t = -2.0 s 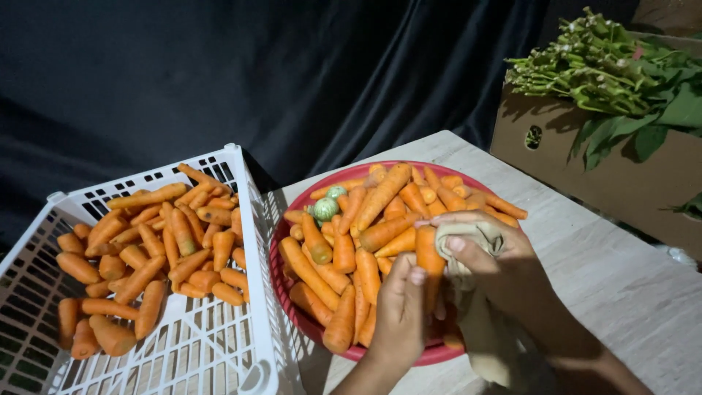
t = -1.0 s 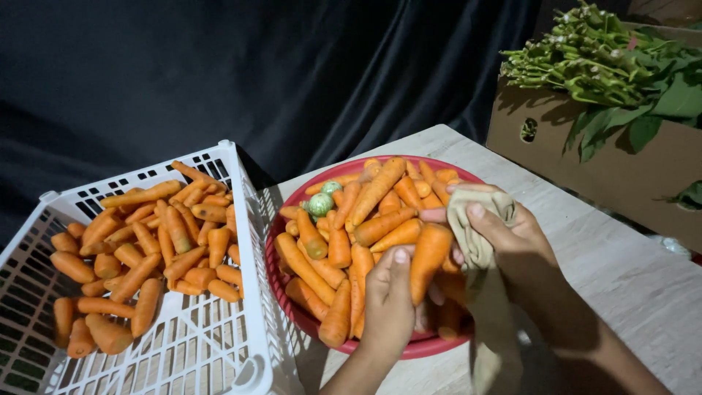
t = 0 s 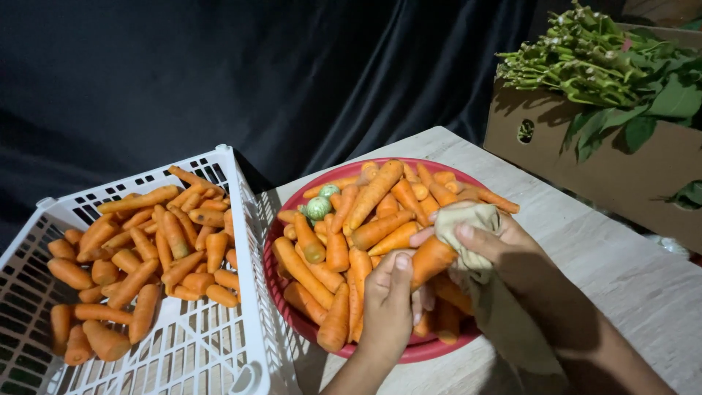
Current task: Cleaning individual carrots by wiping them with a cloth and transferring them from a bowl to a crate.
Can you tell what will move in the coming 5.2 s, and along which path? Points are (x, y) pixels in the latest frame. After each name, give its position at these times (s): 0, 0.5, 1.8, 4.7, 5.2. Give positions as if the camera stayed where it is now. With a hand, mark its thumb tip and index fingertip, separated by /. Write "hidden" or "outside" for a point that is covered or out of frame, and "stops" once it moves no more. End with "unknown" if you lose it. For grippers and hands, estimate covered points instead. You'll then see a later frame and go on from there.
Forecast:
beige cloth: (491, 283) (512, 291) (551, 234) hidden (521, 249)
short thick carrot: (429, 262) (460, 283) (448, 260) (479, 324) (479, 324)
tapered carrot with yellowish tip: (105, 340) (105, 340) (105, 340) (206, 251) (448, 224)
left hand: (405, 254)/(432, 252) (439, 283)/(448, 267) (432, 266)/(436, 239) (216, 267)/(209, 260) (437, 255)/(433, 217)
right hand: (453, 224)/(417, 239) (460, 240)/(444, 233) (587, 160)/(542, 147) unknown

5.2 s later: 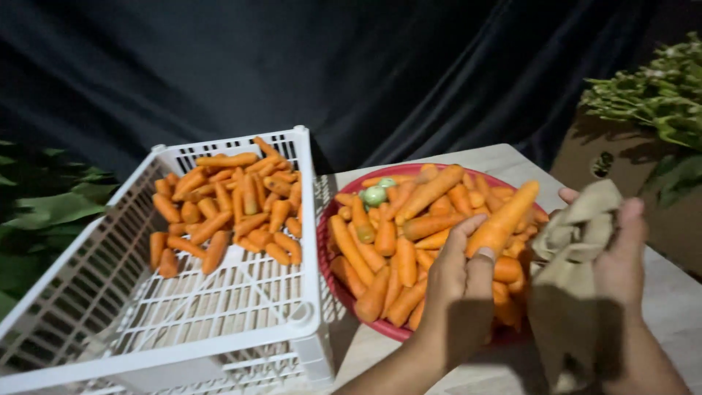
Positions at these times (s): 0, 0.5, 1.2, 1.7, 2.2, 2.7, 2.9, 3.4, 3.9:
beige cloth: (570, 269) (516, 264) (564, 265) (528, 285) (546, 282) (550, 284) (553, 279) (545, 276) (587, 279)
tapered carrot with yellowish tip: (501, 223) (522, 213) (535, 257) (509, 222) (506, 241) (519, 249) (527, 251) (510, 260) (528, 248)
left hand: (485, 247)/(486, 217) (506, 267)/(494, 222) (520, 287)/(527, 249) (499, 266)/(499, 235) (502, 278)/(497, 234) (515, 278)/(514, 239) (518, 281)/(521, 243) (520, 283)/(515, 241) (520, 282)/(520, 242)
right hand: (636, 202)/(562, 193) (495, 253)/(536, 214) (582, 210)/(567, 216) (504, 258)/(496, 239) (537, 234)/(530, 206) (552, 224)/(542, 202) (573, 219)/(557, 211) (531, 235)/(533, 211) (605, 212)/(579, 199)

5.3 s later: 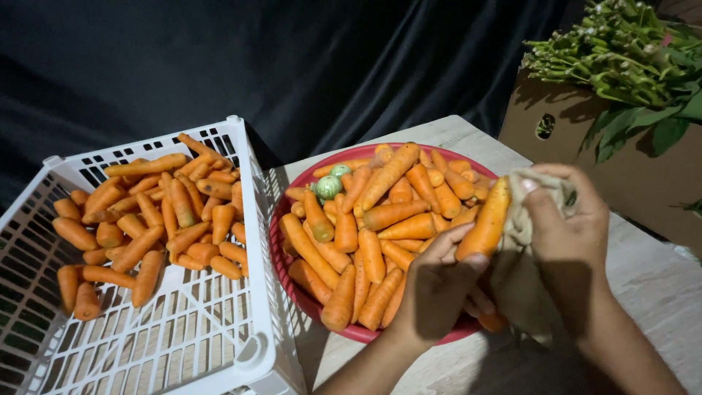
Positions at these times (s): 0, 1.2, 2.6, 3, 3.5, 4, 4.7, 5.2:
beige cloth: (524, 252) (535, 247) (521, 263) (517, 264) (545, 252) (546, 257) (544, 257) (521, 261)
short thick carrot: (488, 317) (488, 317) (488, 317) (488, 317) (470, 320) hidden hidden hidden
tapered carrot with yellowish tip: (486, 223) (492, 230) (441, 217) (441, 213) (520, 175) (521, 173) (512, 187) (460, 213)
left hand: (483, 256)/(484, 226) (468, 244)/(486, 257) (439, 227)/(432, 219) (439, 225)/(431, 226) outside outside/(495, 391) (478, 225)/(448, 199) (485, 225)/(477, 205)
right hand: (531, 189)/(528, 178) (542, 174)/(544, 172) (497, 206)/(495, 199) (478, 216)/(487, 201) (560, 165)/(551, 173) (560, 165)/(552, 168) (561, 170)/(556, 173) (529, 184)/(515, 193)

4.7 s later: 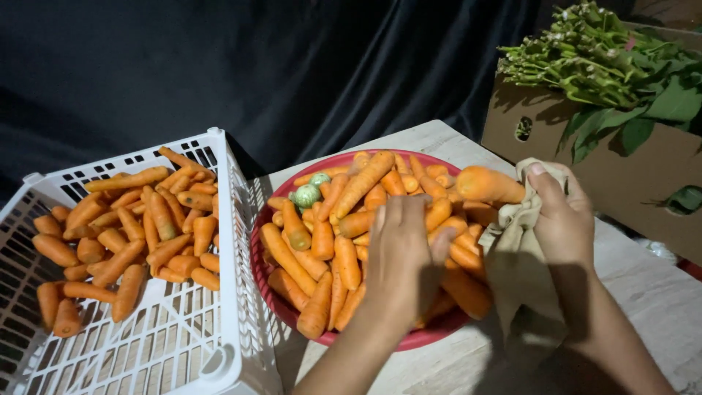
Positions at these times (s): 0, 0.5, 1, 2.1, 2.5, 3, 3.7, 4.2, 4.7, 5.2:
beige cloth: (523, 255) (496, 259) (452, 265) (471, 273) (452, 272) (491, 269) (466, 279) (499, 276) (493, 269) (492, 271)
tapered carrot with yellowish tip: (489, 187) (434, 214) (431, 212) (433, 237) (427, 226) (458, 246) (433, 239) (467, 247) (448, 241) (457, 246)
left hand: (455, 226)/(426, 201) (455, 226)/(449, 206) (413, 238)/(433, 218) (400, 233)/(433, 240) (415, 240)/(431, 247) (450, 249)/(465, 273) (425, 248)/(441, 273) (454, 256)/(461, 258) (416, 236)/(434, 281) (422, 241)/(445, 277)
right hand: (535, 168)/(531, 171) (500, 183)/(488, 192) (424, 261)/(446, 182) (481, 195)/(448, 176) (419, 254)/(416, 202) (477, 189)/(460, 189) (442, 226)/(423, 208) (468, 202)/(462, 204) (485, 196)/(446, 197) (464, 198)/(451, 197)

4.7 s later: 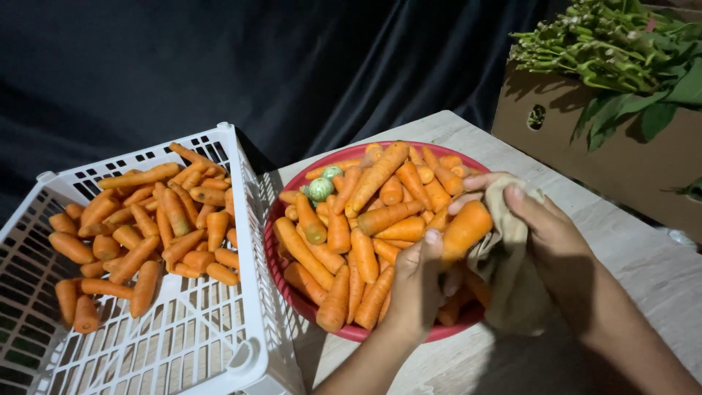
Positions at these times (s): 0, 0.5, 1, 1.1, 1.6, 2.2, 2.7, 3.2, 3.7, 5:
beige cloth: (511, 261) (510, 263) (485, 273) (484, 274) (504, 264) (515, 263) (489, 278) (506, 263) (520, 249) (504, 250)
tapered carrot with yellowish tip: (464, 233) (474, 238) (443, 229) (446, 228) (467, 231) (469, 236) (451, 262) (474, 252) (475, 232) (465, 246)
left hand: (431, 228)/(449, 273) (438, 233)/(460, 270) (417, 227)/(454, 258) (427, 229)/(453, 264) (459, 240)/(447, 246) (465, 251)/(454, 234) (433, 231)/(444, 247) (483, 277)/(471, 224) (476, 254)/(467, 218) (467, 247)/(460, 221)
right hand: (503, 186)/(462, 188) (480, 189)/(466, 189) (449, 245)/(430, 188) (450, 228)/(437, 194) (483, 194)/(467, 199) (490, 186)/(484, 186) (449, 247)/(419, 211) (477, 206)/(467, 189) (528, 171)/(488, 166) (467, 211)/(461, 175)

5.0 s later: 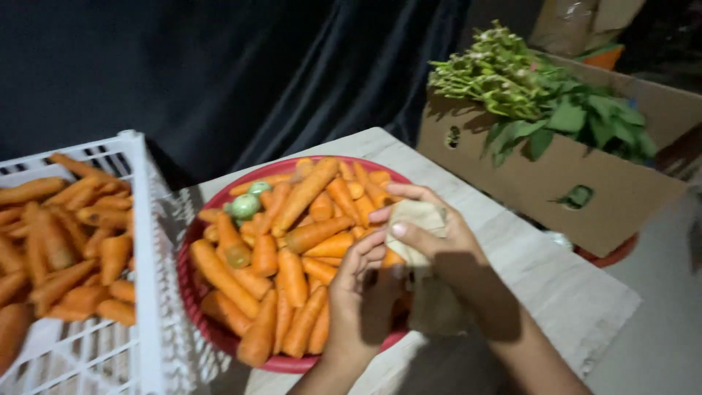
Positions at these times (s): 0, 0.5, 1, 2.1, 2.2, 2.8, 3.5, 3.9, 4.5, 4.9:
beige cloth: (428, 263) (426, 265) (423, 263) (419, 273) (422, 273) (415, 270) (411, 274) (420, 264) (424, 263) (427, 265)
tapered carrot with yellowish tip: (393, 261) (393, 265) (391, 254) (386, 261) (390, 256) (378, 264) (373, 264) (384, 253) (393, 257) (386, 263)
left hand: (395, 262)/(388, 236) (408, 274)/(389, 233) (393, 262)/(388, 234) (392, 270)/(380, 239) (396, 269)/(385, 237) (387, 264)/(379, 233) (384, 264)/(376, 234) (385, 270)/(385, 237) (395, 267)/(398, 238) (395, 274)/(390, 242)
right hand: (393, 227)/(387, 191) (398, 216)/(384, 206) (410, 203)/(388, 201) (391, 215)/(381, 203) (398, 209)/(382, 203) (390, 215)/(383, 203) (383, 225)/(376, 203) (410, 197)/(389, 197) (412, 199)/(400, 195) (413, 203)/(388, 202)

